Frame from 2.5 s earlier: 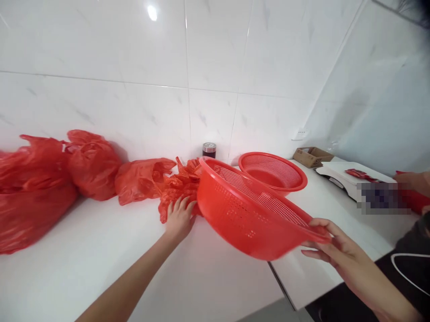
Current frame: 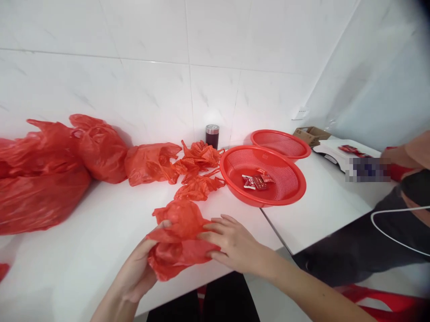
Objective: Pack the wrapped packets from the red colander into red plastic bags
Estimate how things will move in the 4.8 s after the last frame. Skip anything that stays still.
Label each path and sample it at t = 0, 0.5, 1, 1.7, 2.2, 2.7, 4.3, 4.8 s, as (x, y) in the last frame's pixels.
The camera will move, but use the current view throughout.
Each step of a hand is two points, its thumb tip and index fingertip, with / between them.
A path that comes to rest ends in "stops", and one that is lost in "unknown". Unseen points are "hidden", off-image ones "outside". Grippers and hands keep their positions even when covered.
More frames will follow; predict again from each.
red plastic bag: (181, 240) (194, 260) (204, 250) (204, 256) (207, 251) (207, 251) (164, 292) (191, 249)
bunch of red and white wrapped packets: (257, 181) (257, 181) (257, 181) (251, 193) (251, 171) (207, 245) (201, 278) hidden
left hand: (167, 231)/(173, 225) (162, 245)/(167, 243) (150, 231)/(158, 230) (157, 245)/(157, 236) (161, 233)/(166, 222) (165, 232)/(173, 223) unknown
right hand: (204, 254)/(198, 243) (210, 248)/(202, 229) (250, 197)/(249, 195) (241, 198)/(244, 188) (244, 176)/(244, 170) (221, 197)/(216, 189) (269, 180)/(278, 181) (243, 212)/(231, 185)

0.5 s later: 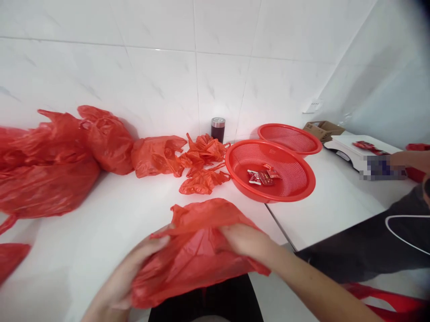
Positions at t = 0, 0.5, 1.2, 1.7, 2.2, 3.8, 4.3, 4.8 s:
red plastic bag: (198, 252) (208, 243) (208, 249) (211, 244) (211, 244) (169, 285) (195, 242) (195, 237)
red colander: (269, 171) (269, 171) (269, 171) (269, 171) (269, 171) (269, 171) (269, 171) (279, 180)
bunch of red and white wrapped packets: (263, 176) (263, 176) (255, 188) (257, 166) (211, 238) (207, 273) hidden hidden
left hand: (167, 236)/(172, 234) (156, 222)/(163, 222) (162, 236)/(161, 227) (166, 224)/(171, 214) (169, 223)/(178, 215) unknown
right hand: (214, 241)/(206, 222) (256, 192)/(254, 191) (245, 193)/(249, 183) (250, 170)/(251, 165) (226, 192)/(221, 183) (283, 174)/(291, 175) (249, 207)/(237, 179) (259, 209)/(251, 193)

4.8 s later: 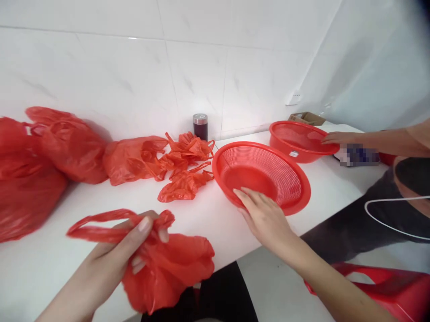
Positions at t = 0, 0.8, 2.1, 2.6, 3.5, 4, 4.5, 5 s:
red plastic bag: (151, 270) (133, 269) (171, 250) (175, 234) (172, 239) outside outside outside
red plastic bag: (183, 186) (183, 186) (183, 186) (183, 186) (183, 186) (183, 186) (183, 186) (174, 211)
right hand: (240, 211)/(232, 195) (172, 215)/(160, 204) (194, 208)/(191, 205) (205, 201)/(202, 198) (202, 199)/(202, 200) (194, 204)/(196, 205) (194, 198)/(196, 194) (191, 210)/(188, 211)

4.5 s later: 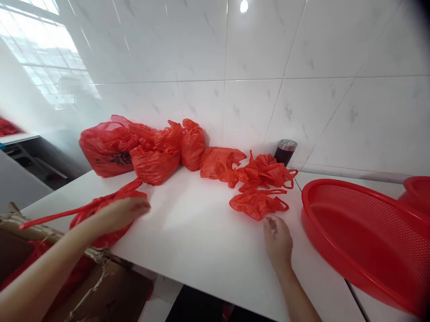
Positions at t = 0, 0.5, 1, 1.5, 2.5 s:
red plastic bag: (257, 204) (245, 219) (235, 221) (248, 227) (225, 227)
left hand: (147, 208)/(147, 209) (231, 209)/(227, 206) (210, 200)/(211, 202) (235, 230)/(237, 218) (196, 213)/(197, 210)
right hand: (265, 218)/(265, 214) (266, 227)/(259, 226) (278, 221)/(274, 225) (282, 221)/(275, 218) (283, 239)/(272, 233)

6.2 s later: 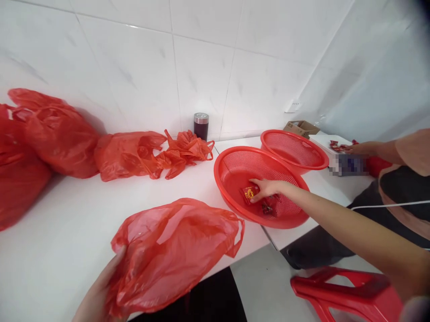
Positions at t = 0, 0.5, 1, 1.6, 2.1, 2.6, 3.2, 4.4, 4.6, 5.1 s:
red plastic bag: (173, 253) (181, 248) (182, 239) (173, 231) (173, 233) (154, 231) (152, 229) (101, 253) (83, 279) (103, 267)
red and gold wrapped packets: (251, 193) (255, 180) (208, 195) (169, 225) (169, 225) (169, 225) hidden hidden (49, 297) hidden
small dark wrapped packet: (267, 209) (267, 209) (267, 209) (267, 209) (232, 181) (145, 242) hidden hidden hidden hidden
left hand: (131, 256)/(143, 244) (143, 253)/(151, 246) (154, 239)/(167, 233) (120, 240)/(123, 227) (130, 246)/(126, 245) (84, 248)/(91, 250) (36, 235)/(37, 233) unknown
right hand: (252, 202)/(249, 180) (255, 191)/(255, 180) (190, 228)/(191, 195) (246, 201)/(243, 190) (227, 193)/(228, 189) (202, 216)/(194, 211) (207, 162)/(194, 145) (205, 174)/(190, 174) (204, 149)/(193, 140) (213, 152)/(208, 145)

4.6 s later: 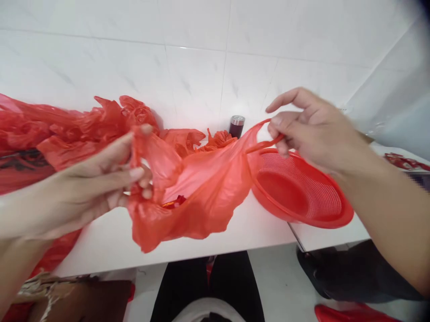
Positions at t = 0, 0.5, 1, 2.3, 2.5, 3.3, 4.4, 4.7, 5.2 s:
red plastic bag: (191, 197) (199, 195) (217, 201) (207, 195) (209, 207) (193, 209) (201, 196) (201, 199) (202, 199)
left hand: (136, 171)/(140, 131) (148, 184)/(152, 141) unknown
right hand: (262, 136)/(254, 130) (266, 140)/(261, 135) (271, 135)/(266, 125) (206, 165)/(198, 160) (206, 176)/(199, 164) (209, 186)/(217, 187) (210, 179)/(217, 183) (212, 191)/(215, 188) (218, 187)/(223, 185)

